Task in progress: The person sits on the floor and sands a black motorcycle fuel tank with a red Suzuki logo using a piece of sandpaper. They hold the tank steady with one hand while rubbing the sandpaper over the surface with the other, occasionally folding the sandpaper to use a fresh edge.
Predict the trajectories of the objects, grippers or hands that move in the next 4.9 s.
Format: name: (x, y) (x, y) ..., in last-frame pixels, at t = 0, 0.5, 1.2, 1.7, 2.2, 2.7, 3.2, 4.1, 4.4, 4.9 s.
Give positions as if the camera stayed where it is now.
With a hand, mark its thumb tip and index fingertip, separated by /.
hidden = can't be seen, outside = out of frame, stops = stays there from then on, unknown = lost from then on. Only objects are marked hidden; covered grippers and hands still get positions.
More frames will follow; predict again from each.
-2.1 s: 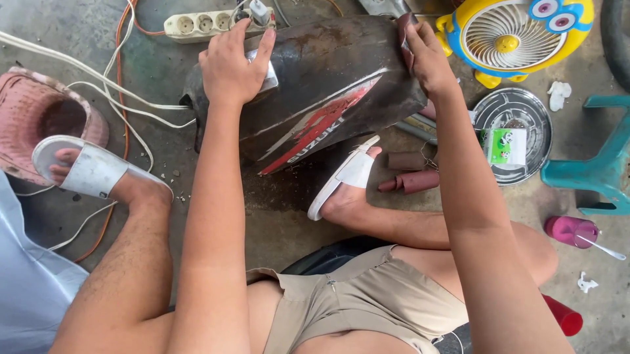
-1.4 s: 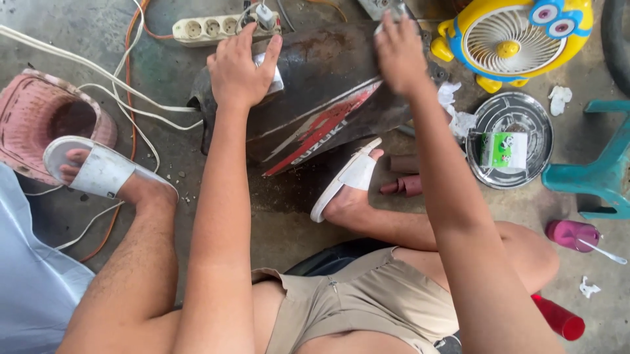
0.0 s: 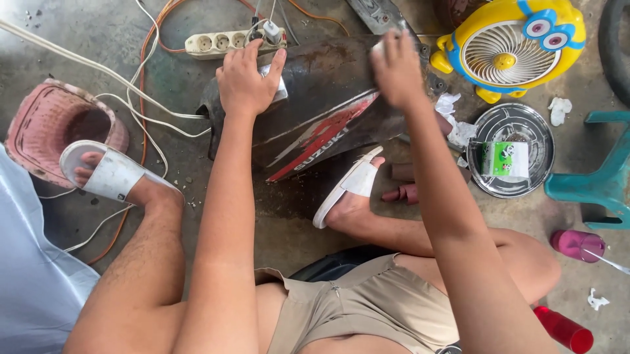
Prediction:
folded piece of sandpaper: (382, 48) (387, 48) (373, 61) (382, 52) (383, 49) (372, 60) (358, 67) (373, 56) (377, 52) (367, 60)
right hand: (373, 57)/(387, 32) (374, 55)/(392, 33) (371, 61)/(388, 36) (372, 56)/(388, 32) (370, 55)/(385, 32) (369, 60)/(383, 32) (355, 69)/(370, 37) (363, 62)/(379, 33) (366, 58)/(383, 30) (362, 62)/(377, 33)

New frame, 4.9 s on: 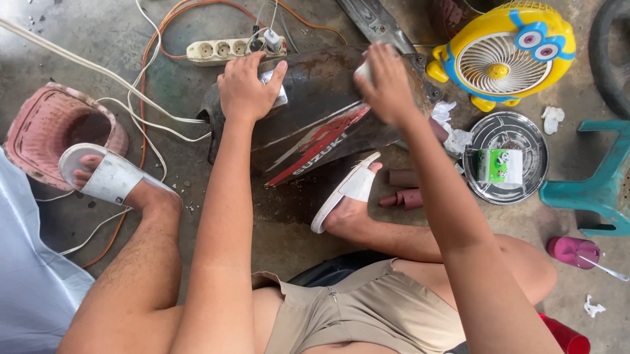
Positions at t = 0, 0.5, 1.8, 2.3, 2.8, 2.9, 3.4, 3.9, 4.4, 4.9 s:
folded piece of sandpaper: (364, 71) (358, 76) (370, 63) (371, 61) (374, 58) (363, 69) (374, 61) (375, 64) (366, 73) (357, 81)
right hand: (359, 73)/(374, 45) (356, 76)/(371, 46) (366, 68)/(382, 44) (364, 65)/(379, 42) (367, 63)/(384, 40) (361, 68)/(377, 42) (367, 67)/(383, 44) (365, 70)/(380, 44) (363, 75)/(377, 47) (354, 78)/(370, 47)

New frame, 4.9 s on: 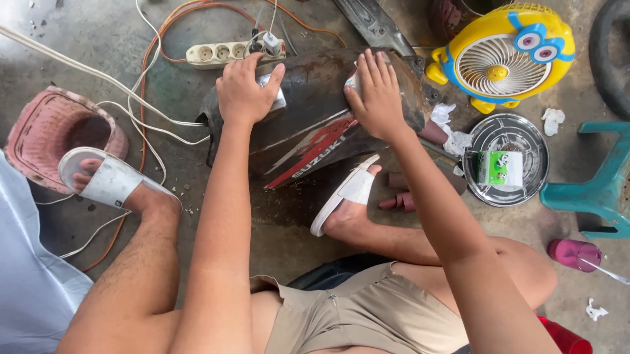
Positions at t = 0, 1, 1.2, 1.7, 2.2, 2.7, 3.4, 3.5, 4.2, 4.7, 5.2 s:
folded piece of sandpaper: (354, 82) (373, 63) (377, 61) (381, 61) (375, 62) (372, 70) (348, 72) (357, 66) (365, 64) (350, 79) (354, 71)
right hand: (352, 79)/(368, 48) (368, 69)/(382, 45) (368, 66)/(383, 42) (371, 68)/(385, 45) (367, 73)/(378, 46) (368, 75)/(378, 48) (348, 71)/(364, 43) (352, 69)/(365, 43) (357, 67)/(374, 43) (344, 80)/(359, 50) (348, 76)/(365, 48)

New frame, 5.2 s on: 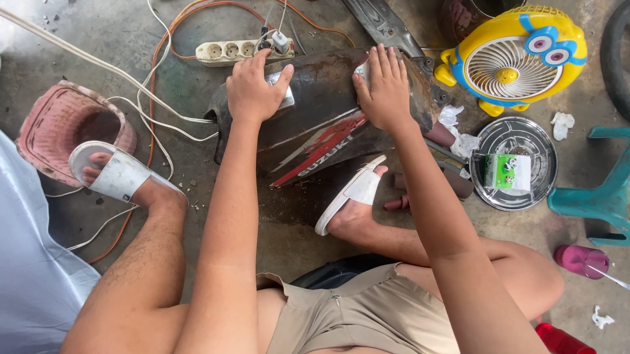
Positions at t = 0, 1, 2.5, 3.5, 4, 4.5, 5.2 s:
folded piece of sandpaper: (363, 72) (370, 69) (371, 69) (365, 83) (380, 65) (361, 77) (381, 61)
right hand: (357, 76)/(375, 49) (366, 72)/(383, 46) (368, 74)/(384, 48) (365, 81)/(379, 50) (371, 73)/(384, 48) (356, 81)/(368, 50) (373, 65)/(387, 41)

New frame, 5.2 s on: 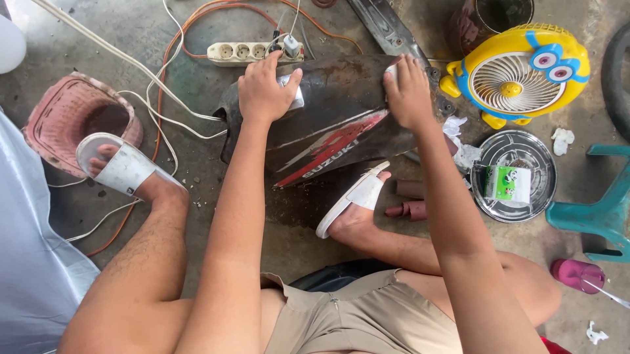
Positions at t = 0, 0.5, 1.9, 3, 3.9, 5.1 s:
black Suzuki fuel tank: (327, 118) (329, 117) (327, 118) (333, 118) (335, 120) (332, 130)
folded piece of sandpaper: (392, 73) (377, 84) (362, 91) (401, 85) (409, 75) (384, 92)
left hand: (297, 72)/(277, 53) (296, 73)/(277, 54) (296, 73)/(277, 53) (296, 76)/(278, 58) (289, 73)/(282, 56) (319, 118)/(306, 78)
right hand: (384, 76)/(398, 54) (372, 88)/(385, 59) (361, 87)/(380, 61) (402, 85)/(415, 66) (405, 85)/(409, 65) (381, 96)/(391, 73)

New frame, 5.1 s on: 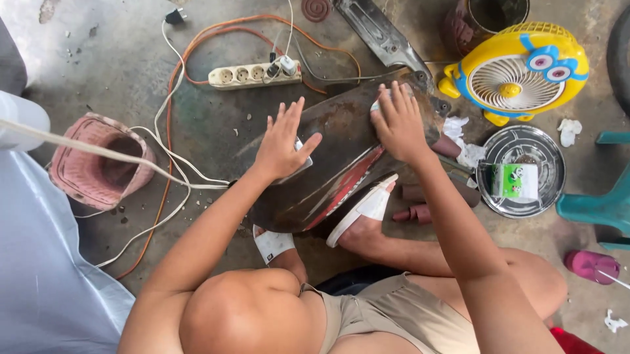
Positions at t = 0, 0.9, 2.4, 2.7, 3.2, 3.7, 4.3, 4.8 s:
folded piece of sandpaper: (379, 106) (351, 123) (350, 103) (346, 103) (344, 105) (338, 119) (329, 131) (334, 133)
left hand: (320, 140)/(304, 102) (314, 125)/(305, 98) (306, 122)/(297, 97) (304, 121)/(295, 97) (303, 121)/(297, 99) (304, 121)/(298, 100) (304, 121)/(295, 97) (302, 117)/(294, 95)
right hand: (377, 111)/(384, 87) (348, 128)/(359, 97) (339, 116)/(346, 89) (337, 119)/(343, 92) (331, 121)/(339, 95) (331, 129)/(339, 102) (323, 145)/(327, 114) (329, 152)/(327, 121)

